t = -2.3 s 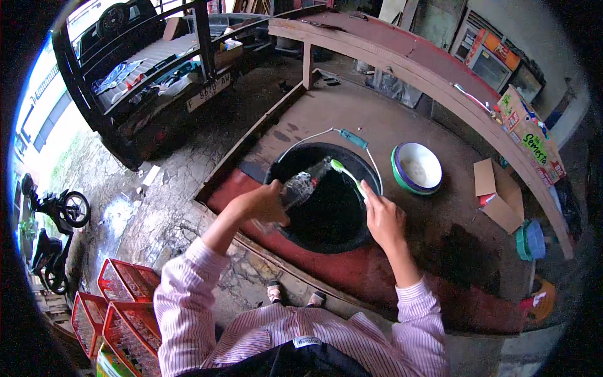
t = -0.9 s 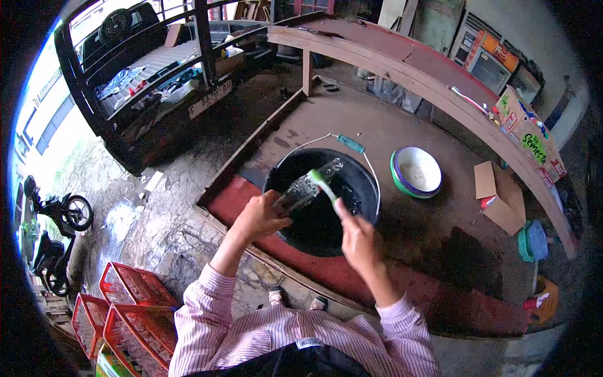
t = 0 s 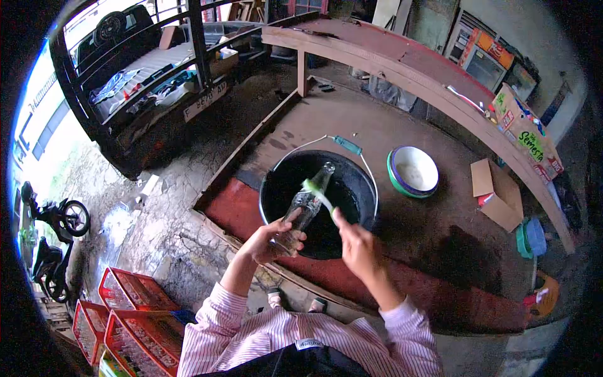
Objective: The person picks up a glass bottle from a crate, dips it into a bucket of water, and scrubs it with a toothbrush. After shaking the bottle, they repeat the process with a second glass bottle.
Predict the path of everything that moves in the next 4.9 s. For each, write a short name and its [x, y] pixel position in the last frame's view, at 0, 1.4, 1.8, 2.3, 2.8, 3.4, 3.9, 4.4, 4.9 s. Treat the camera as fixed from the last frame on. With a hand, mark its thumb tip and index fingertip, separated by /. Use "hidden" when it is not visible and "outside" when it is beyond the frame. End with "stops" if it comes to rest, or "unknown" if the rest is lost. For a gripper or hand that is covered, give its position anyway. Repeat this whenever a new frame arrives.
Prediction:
clear glass soda bottle: [304, 208] [303, 209] [301, 204] [303, 200] [306, 197] [311, 190] [312, 200] [318, 194] [320, 174]
green and white toothbrush: [331, 208] [333, 224] [351, 200] [343, 193] [340, 208] [338, 213] [349, 194] [335, 210] [359, 155]
left hand: [287, 222]/[299, 209] [288, 235]/[295, 213] [274, 219]/[305, 212] [275, 211]/[305, 207] [284, 205]/[310, 202] [279, 209]/[319, 203] [303, 234]/[296, 195] [290, 229]/[295, 190] [313, 220]/[293, 178]
right hand: [345, 231]/[337, 208] [352, 244]/[342, 225] [359, 221]/[355, 201] [356, 211]/[353, 191] [353, 229]/[348, 210] [352, 232]/[346, 214] [360, 213]/[354, 193] [359, 230]/[345, 208] [317, 178]/[334, 166]

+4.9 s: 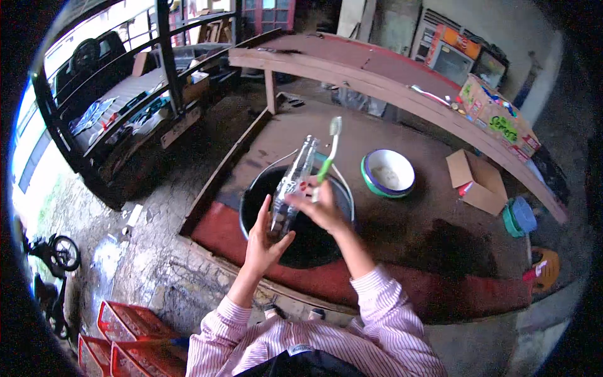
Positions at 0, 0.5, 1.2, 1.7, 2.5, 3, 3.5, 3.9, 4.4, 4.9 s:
clear glass soda bottle: [292, 187] [288, 218] [281, 225] [285, 222] [289, 226] [293, 228] [292, 229] [295, 231] [303, 231] [307, 229]
green and white toothbrush: [327, 164] [273, 202] [324, 209] [324, 207] [319, 225] [333, 207] [325, 216] [326, 215] [333, 206] [324, 228]
left hand: [292, 232]/[268, 194] [250, 203]/[279, 223] [276, 244]/[280, 234] [278, 247]/[273, 225] [287, 254]/[272, 223] [289, 256]/[274, 222] [291, 259]/[275, 223] [289, 260]/[277, 224] [294, 261]/[286, 224] [301, 262]/[293, 227]
right hand: [290, 190]/[304, 178] [291, 224]/[282, 209] [335, 225]/[332, 201] [337, 220]/[326, 202] [332, 234]/[325, 213] [343, 218]/[341, 197] [334, 224]/[330, 204] [333, 226]/[329, 205] [340, 217]/[339, 196] [345, 224]/[339, 204]

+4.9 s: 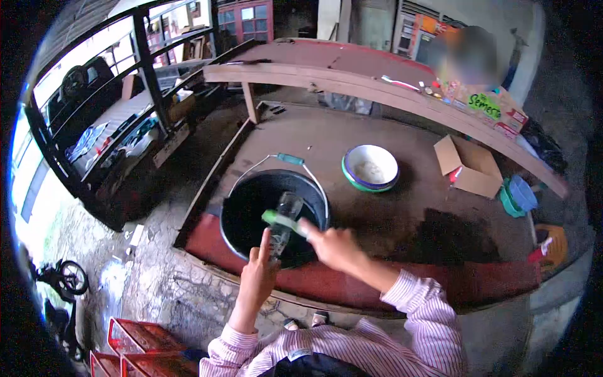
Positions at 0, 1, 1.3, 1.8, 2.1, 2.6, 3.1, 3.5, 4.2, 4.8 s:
clear glass soda bottle: [279, 230] [264, 225] [271, 227] [264, 227] [264, 226] [264, 222] [260, 221] [262, 221] [269, 223] [258, 223]
green and white toothbrush: [298, 228] [305, 200] [296, 200] [311, 194] [312, 189] [305, 172] [286, 173] [295, 216] [301, 194] [300, 210]
left hand: [277, 263]/[264, 229] [266, 255]/[248, 227] [269, 254]/[259, 230] [247, 250]/[266, 249] [246, 246]/[259, 254] [244, 246]/[258, 250] [257, 247]/[262, 245] [254, 244]/[252, 230] [254, 247]/[266, 246] [241, 246]/[256, 247]
right hand: [319, 222]/[311, 204] [318, 215]/[307, 194] [310, 216]/[300, 193] [321, 210]/[310, 188] [322, 205]/[316, 184] [286, 194]/[296, 198] [280, 198]/[290, 197] [309, 227]/[297, 205] [313, 212]/[303, 187] [315, 226]/[303, 203]

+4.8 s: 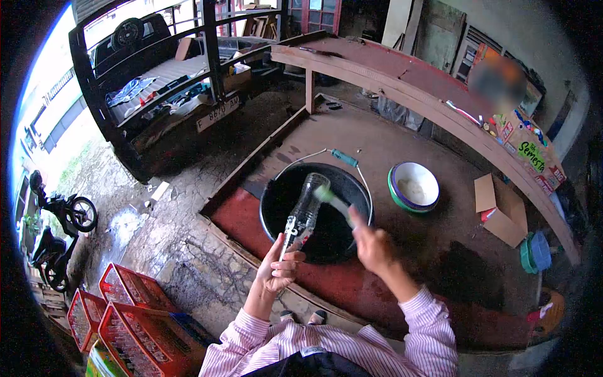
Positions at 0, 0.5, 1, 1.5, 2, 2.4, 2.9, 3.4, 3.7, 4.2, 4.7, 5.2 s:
clear glass soda bottle: [303, 214] [312, 218] [318, 221] [332, 228] [326, 223] [323, 222] [315, 218] [317, 220] [324, 221] [323, 213] [325, 209] [318, 219]
green and white toothbrush: [348, 211] [362, 189] [342, 227] [356, 195] [367, 185] [360, 202] [350, 221] [359, 196] [356, 188] [356, 202] [362, 193] [334, 221]
left hand: [279, 232]/[296, 238] [286, 235]/[317, 235] [294, 237]/[323, 236] [310, 246]/[339, 242] [320, 246]/[320, 243] [309, 242]/[315, 242] [297, 237]/[308, 240] [294, 240]/[314, 237] [302, 239]/[322, 237] [300, 234]/[334, 229] [303, 231]/[337, 227] [295, 234]/[311, 250]
right hand: [358, 231]/[354, 205] [365, 204]/[368, 181] [359, 232]/[353, 211] [331, 213]/[335, 216] [371, 200]/[371, 192] [371, 214]/[364, 198] [371, 234]/[356, 216] [368, 215]/[365, 189] [367, 206]/[359, 182] [365, 221]/[362, 197] [369, 210]/[367, 188] [360, 232]/[340, 218]

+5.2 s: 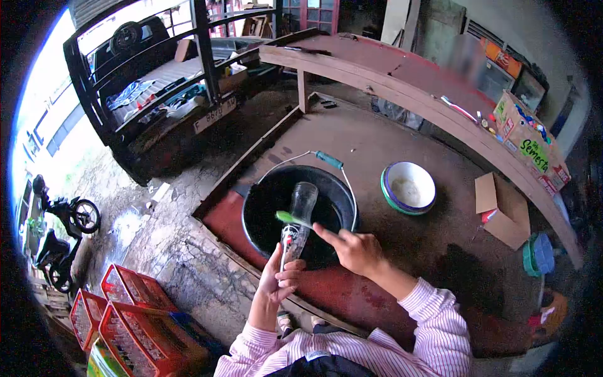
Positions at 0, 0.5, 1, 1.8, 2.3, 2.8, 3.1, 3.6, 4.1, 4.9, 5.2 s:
clear glass soda bottle: [297, 224] [288, 223] [286, 221] [273, 218] [153, 337] [138, 375] [145, 371] [162, 370] hidden hidden hidden
clear glass soda bottle: hidden hidden hidden hidden hidden hidden hidden hidden [149, 373] [117, 366] [135, 315]
green and white toothbrush: [313, 227] [336, 191] [338, 197] [344, 203] [297, 231] [180, 291] [160, 303] [168, 311] [174, 318] [204, 305] [293, 299]
left hand: [274, 239]/[288, 257] [285, 254]/[281, 236] [268, 253]/[268, 221] [267, 248]/[253, 216] [170, 354]/[158, 348] outside [145, 372]/[142, 370] [160, 368]/[158, 367] [157, 372]/[154, 372] outside [122, 339]/[120, 324]
right hand: [341, 238]/[318, 224] [353, 209]/[341, 187] [352, 215]/[340, 193] [355, 217]/[348, 195] [300, 254]/[297, 234] [185, 305]/[184, 291] [170, 318]/[166, 308] [176, 324]/[171, 314] [181, 331]/[179, 321] [214, 322]/[213, 311] [293, 321]/[290, 301]

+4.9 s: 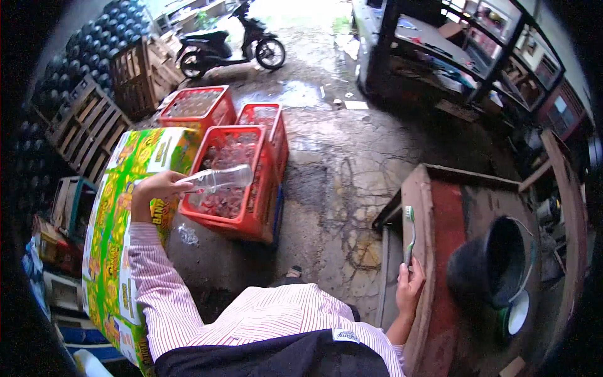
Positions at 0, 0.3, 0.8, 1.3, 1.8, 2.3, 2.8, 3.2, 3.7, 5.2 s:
clear glass soda bottle: [213, 179] [386, 196] [490, 244] [487, 257] [499, 260] [511, 260] [508, 261] [510, 270] [512, 267] [505, 271]
green and white toothbrush: [410, 246] [490, 308] [506, 328] [515, 314] [519, 305] [513, 276] [511, 273] [522, 284] [527, 285] [534, 278]
left hand: [191, 187]/[189, 188] [345, 198]/[348, 180] [484, 237]/[481, 226] [487, 251]/[485, 247] [496, 255]/[488, 251] [500, 260]/[494, 262] [495, 264]/[496, 252] [490, 277]/[502, 260] [495, 273]/[502, 257] [487, 262]/[490, 275]
right hand: [403, 265]/[407, 256] [476, 322]/[485, 308] [494, 339]/[501, 333] [505, 325]/[513, 319] [513, 318]/[522, 309] [506, 296]/[516, 278] [506, 292]/[515, 275] [516, 298]/[526, 283] [517, 300]/[530, 287] [526, 266]/[524, 272]

